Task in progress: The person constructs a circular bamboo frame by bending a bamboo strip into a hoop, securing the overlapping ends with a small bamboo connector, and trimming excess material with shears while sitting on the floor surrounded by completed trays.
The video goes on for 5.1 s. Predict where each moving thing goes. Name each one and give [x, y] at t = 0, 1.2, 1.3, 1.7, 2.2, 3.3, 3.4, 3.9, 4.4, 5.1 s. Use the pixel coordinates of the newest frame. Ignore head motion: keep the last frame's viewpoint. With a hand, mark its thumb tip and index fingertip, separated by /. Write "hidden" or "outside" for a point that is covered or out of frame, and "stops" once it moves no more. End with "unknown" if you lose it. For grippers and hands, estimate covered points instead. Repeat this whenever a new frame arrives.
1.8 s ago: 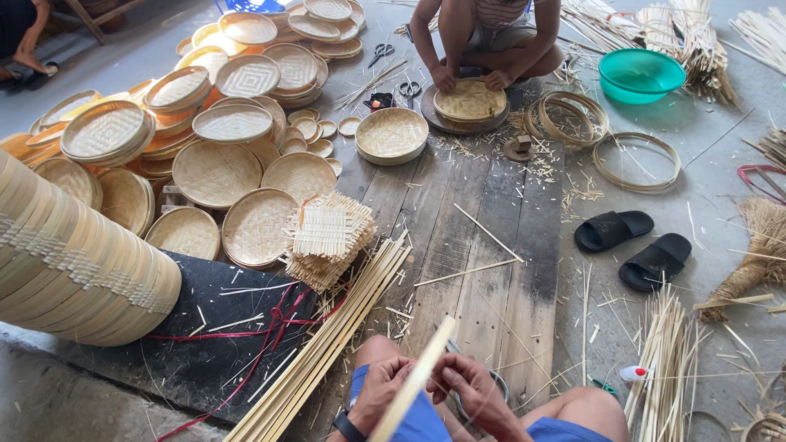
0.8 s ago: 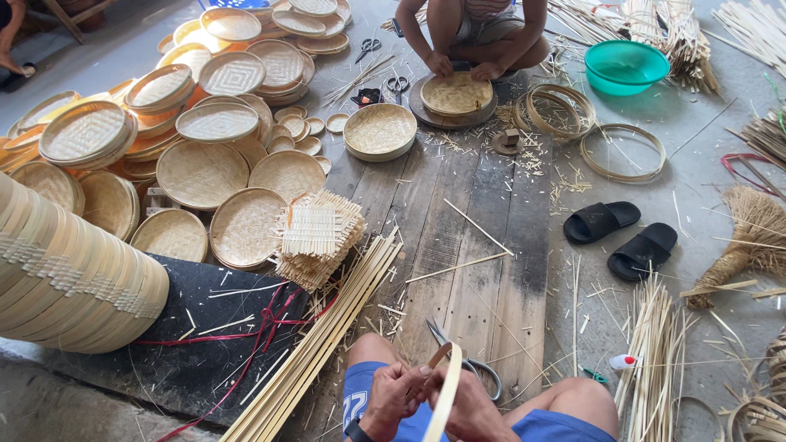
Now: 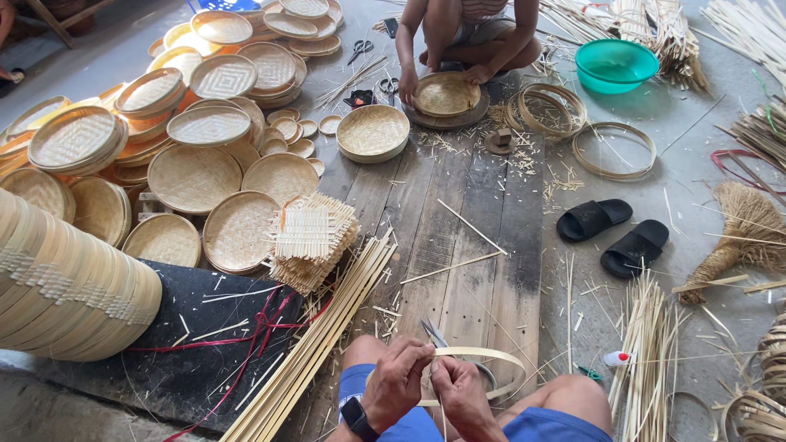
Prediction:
bamboo strip hoop: [469, 377] [499, 383] [526, 405] [496, 382] [502, 419] [452, 383] [447, 383] [413, 363] [414, 385] [433, 169]
left hand: [428, 359]/[430, 349] [438, 366]/[433, 373] [456, 383]/[447, 385] [414, 341]/[417, 350] [433, 330]/[430, 379] [384, 310]/[380, 332] [374, 314]/[372, 335] [313, 331]/[318, 348] [336, 345]/[345, 359] [280, 424]/[272, 407]
right hand: [433, 367]/[441, 388] [472, 312]/[463, 302] [487, 302]/[482, 299] [460, 370]/[470, 360] [430, 384]/[455, 376] [537, 335]/[514, 345] [530, 340]/[510, 342] [521, 347]/[514, 344] [488, 358]/[480, 352] [478, 366]/[468, 373]

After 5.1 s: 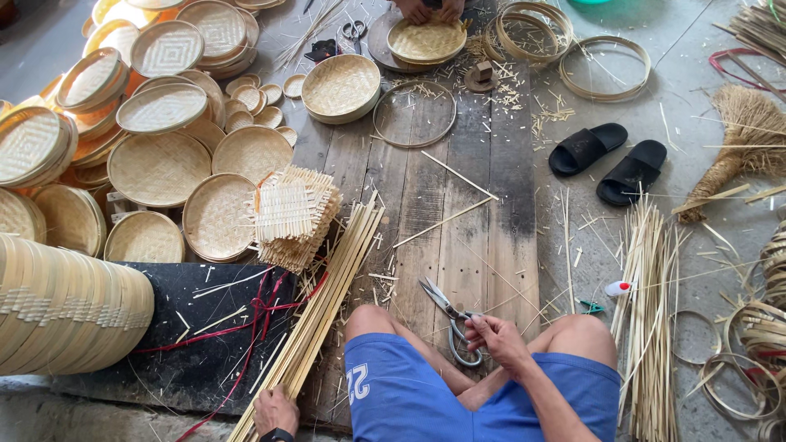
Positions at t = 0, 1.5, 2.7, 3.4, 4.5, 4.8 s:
bamboo strip hoop: hidden [421, 354] [364, 344] [363, 350] [381, 314] [370, 298]
thin bamboo tie sliver: hidden [675, 261] [391, 345] [382, 362] hidden hidden
left hand: [292, 398]/[282, 383] [153, 381]/[146, 378] [357, 312]/[359, 315] [380, 323]/[379, 326] [336, 292]/[347, 301] [284, 289]/[296, 294]
right hand: [475, 318]/[466, 325] [629, 240]/[639, 225] [420, 323]/[378, 320] [422, 336]/[370, 332] [459, 260]/[461, 242] [491, 264]/[471, 265]

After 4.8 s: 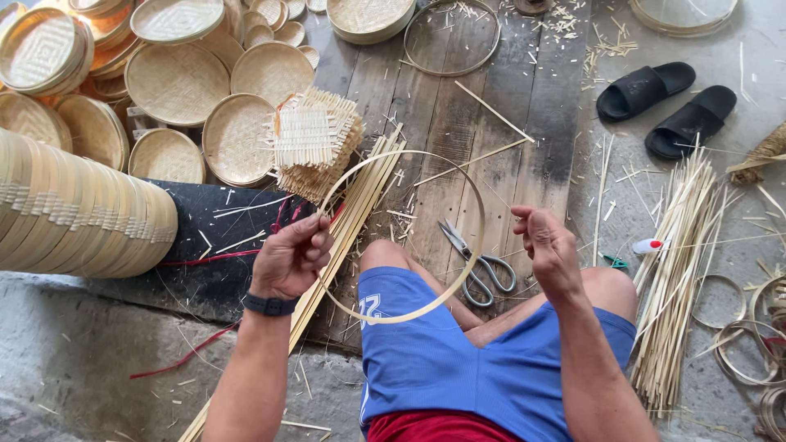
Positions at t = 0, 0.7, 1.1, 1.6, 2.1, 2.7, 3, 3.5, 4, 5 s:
bamboo strip hoop: [400, 236] [437, 223] [448, 232] [456, 244] [463, 227] [483, 241] [452, 249] [539, 296] [464, 254] [516, 329]
left hand: [312, 217]/[324, 224] [410, 267]/[420, 267] [418, 274]/[426, 284] [439, 280]/[443, 284] [429, 268]/[437, 274] [443, 279]/[453, 272] [461, 291]/[467, 293] [501, 332]/[500, 338] [442, 264]/[446, 246] [435, 287]/[439, 281]
right hand: [541, 215]/[515, 214] [452, 277]/[447, 272] [446, 280]/[445, 277] [468, 266]/[474, 250] [475, 319]/[473, 319] [455, 272]/[452, 264] [462, 302]/[460, 293] [474, 275]/[463, 284] [459, 278]/[457, 274] [447, 265]/[449, 261]

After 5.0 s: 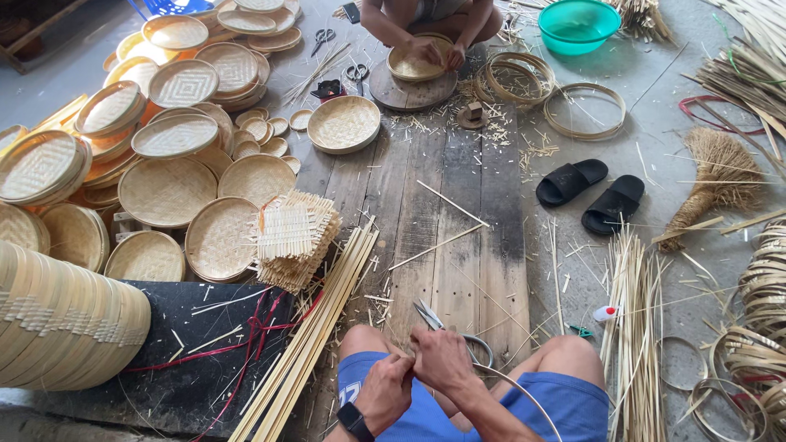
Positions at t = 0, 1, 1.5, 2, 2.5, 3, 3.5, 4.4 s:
bamboo strip hoop: [491, 405] [491, 395] [339, 361] [328, 359] [367, 368] [402, 379] [484, 399] hidden
left hand: [409, 371]/[412, 365] [405, 359]/[408, 358] [412, 353]/[418, 357] [413, 347]/[422, 363] [415, 347]/[419, 371] [430, 359]/[429, 371] [432, 337]/[429, 335] outside
right hand: [418, 347]/[419, 342] [418, 364]/[419, 356] [435, 364]/[426, 360] [427, 361]/[426, 363] [427, 369]/[425, 368] [431, 378]/[440, 370] [625, 392]/[550, 378] [587, 341]/[587, 342]

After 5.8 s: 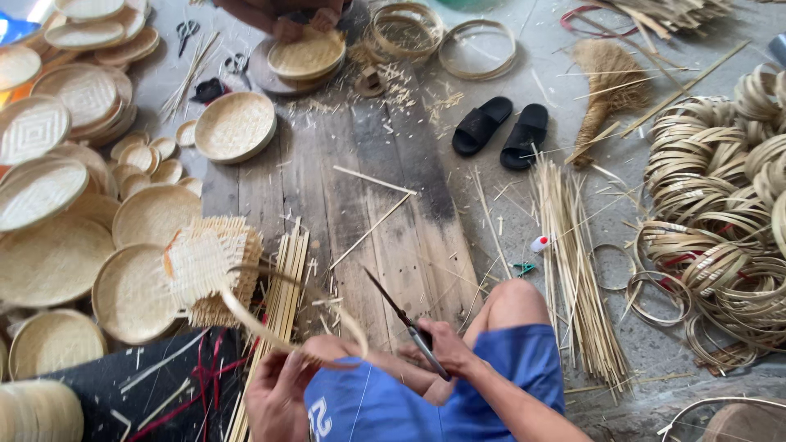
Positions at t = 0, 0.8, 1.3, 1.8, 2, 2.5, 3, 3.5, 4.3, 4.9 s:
bamboo strip hoop: [295, 317] [348, 307] [356, 327] [411, 394] [416, 401] [422, 403] [418, 374] [389, 376] [321, 160] [321, 160]
large metal shears: [411, 327] [416, 362] [433, 302] [399, 295] stops
left hand: [293, 355]/[292, 345] [346, 339]/[346, 329] [297, 345]/[305, 332] [338, 334]/[349, 335] [340, 323]/[365, 344] [337, 297]/[351, 349] [333, 322]/[340, 348] [300, 361]/[318, 375] outside outside
right hand: [404, 354]/[424, 340] [422, 384]/[441, 369] [427, 326]/[438, 319] [391, 335]/[390, 290] [348, 360]/[368, 334] [349, 343]/[372, 327] [380, 300]/[406, 305] [404, 295]/[407, 293] [409, 329]/[407, 337] [405, 332]/[403, 340]

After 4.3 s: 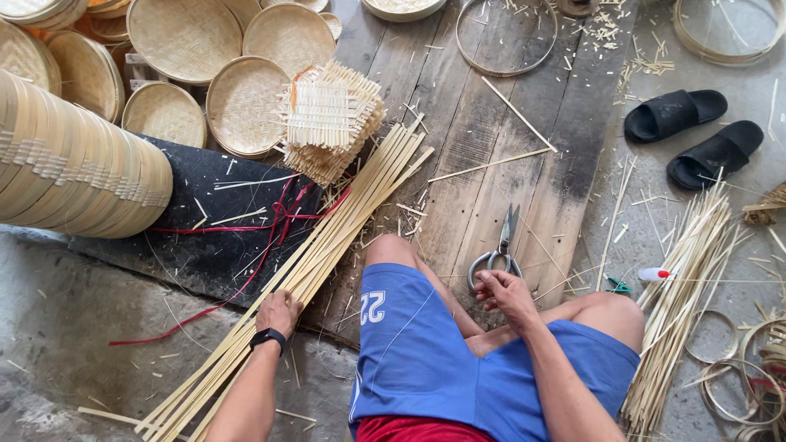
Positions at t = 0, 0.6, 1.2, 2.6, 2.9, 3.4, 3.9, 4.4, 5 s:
flat bamboo strip: hidden [283, 288] [464, 294] [435, 291] [437, 290] [454, 284] [452, 293] [488, 296] [623, 289]
left hand: [298, 301]/[288, 301] [280, 297]/[276, 292] [267, 341]/[258, 347] [442, 261]/[432, 270] [442, 269]/[426, 278] [449, 269]/[441, 288] [454, 273]/[444, 290] [464, 266]/[466, 287] [527, 276]/[528, 288]
right hand: [484, 274]/[476, 278] [479, 274]/[470, 279] [650, 243]/[666, 237] [474, 288]/[438, 268] [466, 276]/[459, 269] [471, 281]/[452, 269] [481, 283]/[454, 270] [531, 267]/[548, 268] [742, 310]/[714, 287]

